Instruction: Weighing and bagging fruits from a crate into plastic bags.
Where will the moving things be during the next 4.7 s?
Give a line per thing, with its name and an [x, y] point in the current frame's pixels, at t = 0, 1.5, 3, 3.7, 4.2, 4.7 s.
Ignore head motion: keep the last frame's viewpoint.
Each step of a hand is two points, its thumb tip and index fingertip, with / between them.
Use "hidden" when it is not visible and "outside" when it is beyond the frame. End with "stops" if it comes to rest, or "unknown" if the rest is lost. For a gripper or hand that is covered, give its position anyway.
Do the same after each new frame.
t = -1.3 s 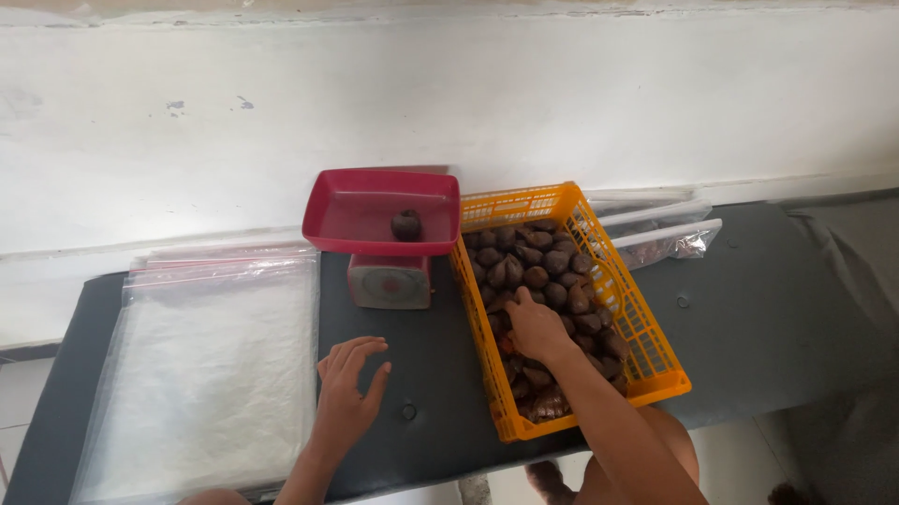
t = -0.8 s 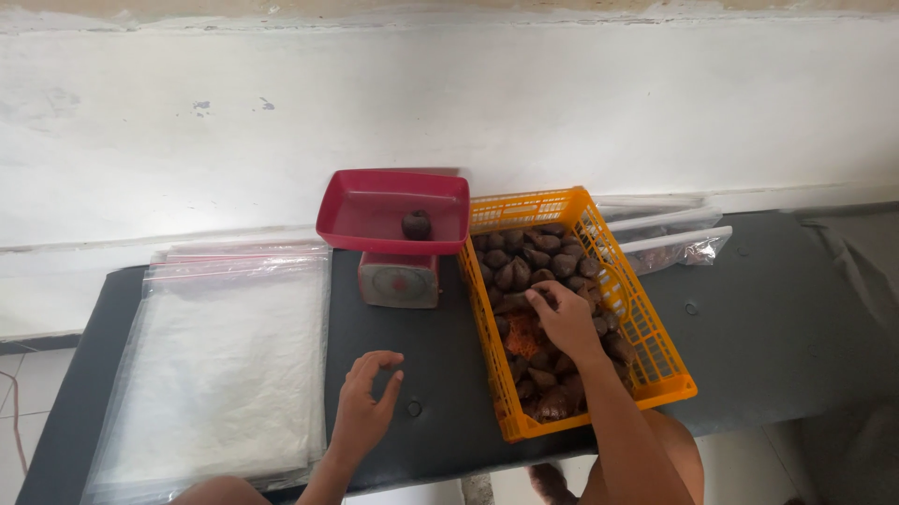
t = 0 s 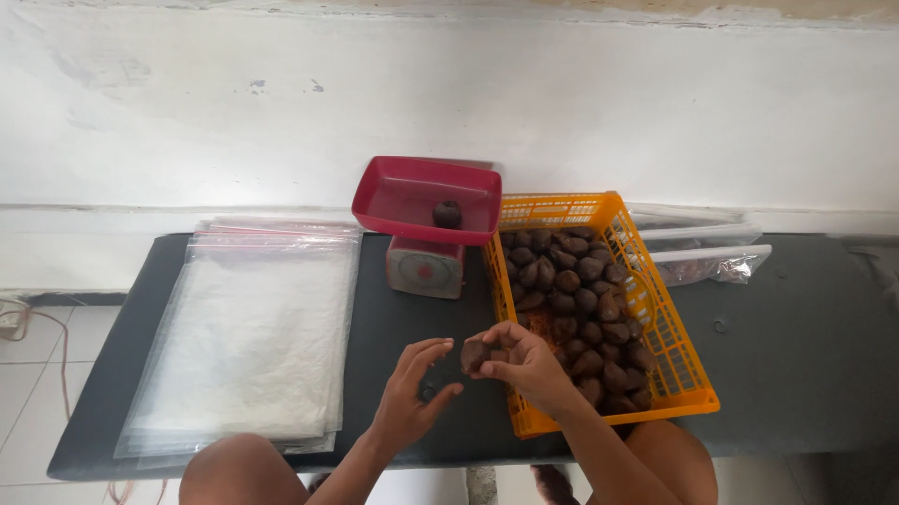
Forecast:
pointed brown salak fruit: [475, 356] [401, 181] [414, 186] stops
plump brown salak fruit: [586, 300] [586, 300] [586, 300] [586, 300] [576, 292] [565, 283]
left hand: [459, 384]/[452, 346] [410, 185]/[401, 182] [370, 346]/[392, 365] [363, 342]/[372, 339] [378, 350]/[377, 380] [366, 347]/[374, 337]
right hand: [480, 365]/[485, 346] [523, 312]/[521, 311] [624, 249]/[588, 268] [563, 296]/[569, 293] [552, 308]/[570, 297] [585, 277]/[562, 272]

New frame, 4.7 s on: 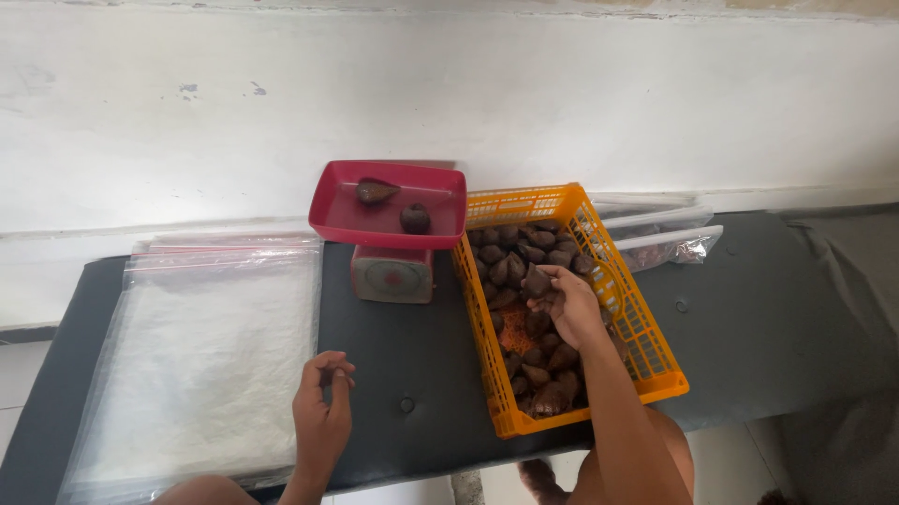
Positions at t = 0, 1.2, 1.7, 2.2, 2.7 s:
plump brown salak fruit: [537, 282] [514, 330] [456, 262] [387, 195] hidden
left hand: [337, 369]/[345, 358] [522, 351]/[512, 309] [466, 273]/[457, 240] [395, 205]/[369, 194] [384, 209]/[368, 212]
right hand: [556, 274]/[533, 271] [516, 346]/[523, 309] [536, 311]/[552, 284] [560, 289]/[567, 275] [561, 286]/[565, 273]

